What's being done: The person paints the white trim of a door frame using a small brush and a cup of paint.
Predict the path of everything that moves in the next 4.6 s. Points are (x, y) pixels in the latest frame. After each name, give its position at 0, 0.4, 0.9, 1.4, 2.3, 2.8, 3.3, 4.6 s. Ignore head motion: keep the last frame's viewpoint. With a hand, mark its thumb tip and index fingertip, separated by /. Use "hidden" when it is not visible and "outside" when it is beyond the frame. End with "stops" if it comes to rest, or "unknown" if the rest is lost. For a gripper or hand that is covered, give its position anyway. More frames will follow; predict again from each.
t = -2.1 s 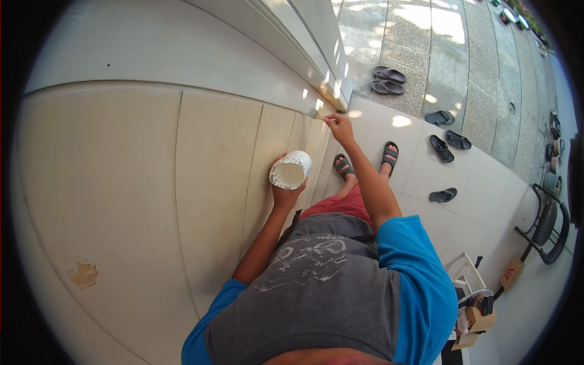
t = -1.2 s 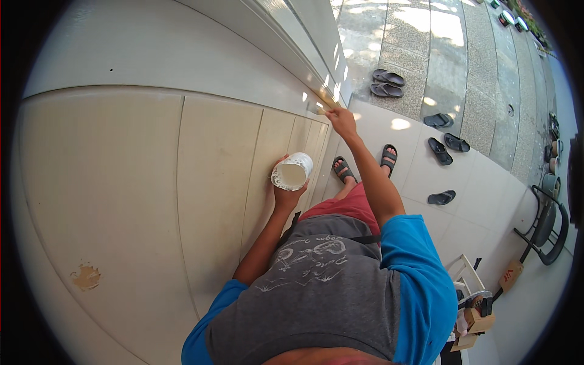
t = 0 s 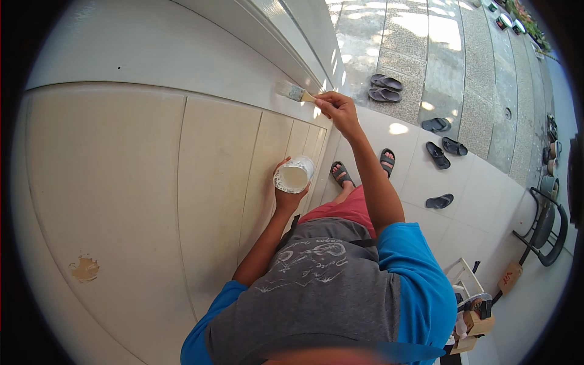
white plastic paint cup: (293, 175) (295, 171) (320, 150) (366, 125) (410, 127) (413, 124) (416, 115) (400, 106)
small wooden paintbrush: (308, 97) (333, 116) (338, 111) (423, 94) (510, 138) (460, 128) (458, 120) (450, 109)
left hand: (307, 183)/(289, 161) (309, 178)/(289, 156) (335, 165)/(312, 133) (384, 143)/(362, 107) (421, 140)/(386, 104) (426, 138)/(390, 99) (426, 133)/(393, 93) (410, 127)/(380, 96)
right hand: (316, 101)/(313, 100) (335, 117)/(338, 118) (348, 116)/(347, 114) (432, 114)/(433, 106) (517, 134)/(522, 115) (457, 140)/(459, 125) (457, 133)/(458, 116) (447, 114)/(455, 103)

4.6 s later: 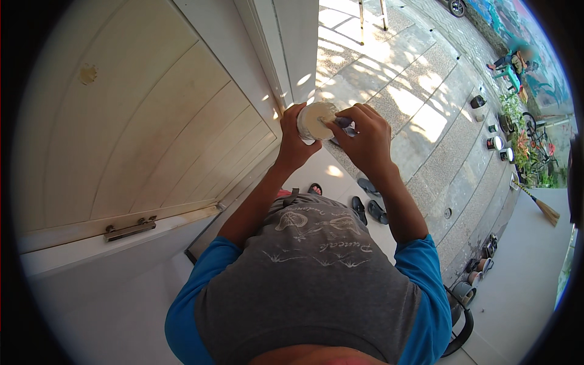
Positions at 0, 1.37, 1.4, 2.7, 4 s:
white plastic paint cup: (317, 121) (279, 135) (277, 135) (268, 139) (282, 137)
small wooden paintbrush: (336, 122) (291, 134) (286, 134) (270, 138) (307, 138)
left hand: (319, 142)/(304, 106) (279, 148)/(270, 120) (277, 148)/(269, 119) (267, 152)/(265, 124) (290, 151)/(280, 123)
right hand: (331, 124)/(341, 120) (288, 133)/(295, 132) (281, 133)/(288, 130) (265, 137)/(271, 136) (325, 135)/(321, 137)

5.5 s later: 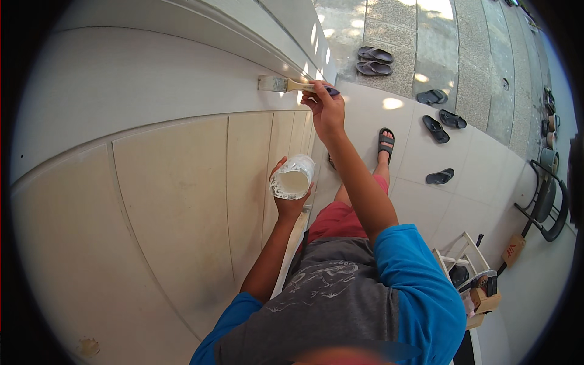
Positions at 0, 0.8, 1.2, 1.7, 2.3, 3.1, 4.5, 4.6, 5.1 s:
white plastic paint cup: (293, 178) (289, 180) (292, 178) (296, 177) (289, 179) (289, 181) (311, 167) (323, 157) (418, 102)
small wooden paintbrush: (294, 86) (293, 99) (324, 99) (297, 84) (286, 86) (301, 89) (343, 93) (381, 94) (505, 94)
right hand: (319, 83)/(310, 83) (309, 94)/(304, 92) (330, 94)/(328, 95) (315, 81)/(308, 80) (316, 82)/(307, 80) (316, 86)/(308, 84) (367, 89)/(358, 88) (404, 93)/(397, 91) (527, 106)/(518, 99)

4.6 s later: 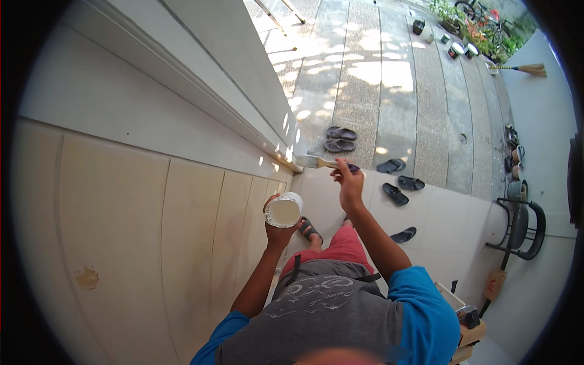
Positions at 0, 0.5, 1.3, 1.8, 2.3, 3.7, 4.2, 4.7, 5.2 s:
white plastic paint cup: (284, 211) (348, 165) (380, 133) (368, 110) (350, 88) (349, 77) (335, 72) stops
small wooden paintbrush: (324, 163) (417, 143) (433, 82) (372, 59) (352, 16) (395, 46) (376, 34) (355, 22) (360, 39)
left hand: (299, 217)/(276, 197) (363, 184)/(339, 151) (392, 160)/(374, 117) (381, 141)/(347, 94) (374, 105)/(331, 79) (370, 85)/(323, 71) (359, 84)/(307, 70) (346, 89)/(305, 75) (345, 82)/(307, 69)
right hand: (340, 161)/(336, 160) (438, 145)/(430, 143) (459, 91)/(446, 83) (397, 62)/(387, 60) (378, 8)/(366, 9) (398, 49)/(390, 42) (381, 38)/(373, 32) (360, 24)/(344, 17) (369, 45)/(356, 38)

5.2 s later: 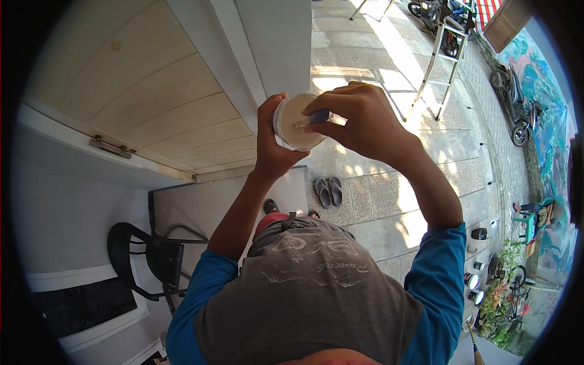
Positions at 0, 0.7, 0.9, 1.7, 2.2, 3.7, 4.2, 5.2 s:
white plastic paint cup: (299, 122) (303, 120) (303, 123) (295, 135) (284, 136) (230, 116) (220, 113) (212, 114)
small wooden paintbrush: (312, 119) (338, 108) (328, 123) (311, 130) (295, 132) (236, 109) (221, 105) (221, 104)
left hand: (310, 142)/(279, 98) (307, 142)/(285, 105) (308, 144)/(285, 108) (306, 153)/(280, 123) (297, 154)/(269, 125) (243, 133)/(216, 110) (230, 131)/(205, 108) (225, 130)/(200, 109)
right hand: (311, 129)/(311, 115) (352, 99)/(357, 98) (326, 125)/(338, 119) (306, 128)/(318, 126) (292, 129)/(303, 127) (237, 103)/(247, 100) (223, 95)/(233, 94) (224, 91)/(235, 93)

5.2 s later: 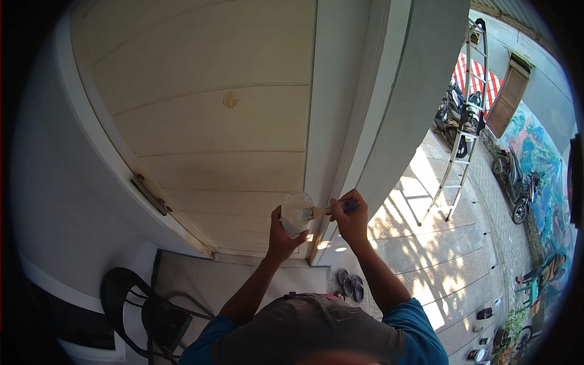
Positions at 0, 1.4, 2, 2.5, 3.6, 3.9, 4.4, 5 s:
white plastic paint cup: (297, 214) (284, 189) (262, 199) (261, 201) (262, 204) (266, 203) (261, 204) (262, 200)
small wooden paintbrush: (323, 212) (381, 2) outside outside outside outside outside outside
left hand: (308, 233)/(285, 206) (291, 215)/(275, 176) (273, 220)/(254, 189) (273, 218)/(252, 190) stops
right hand: (329, 201)/(338, 206) outside/(398, 3) unknown

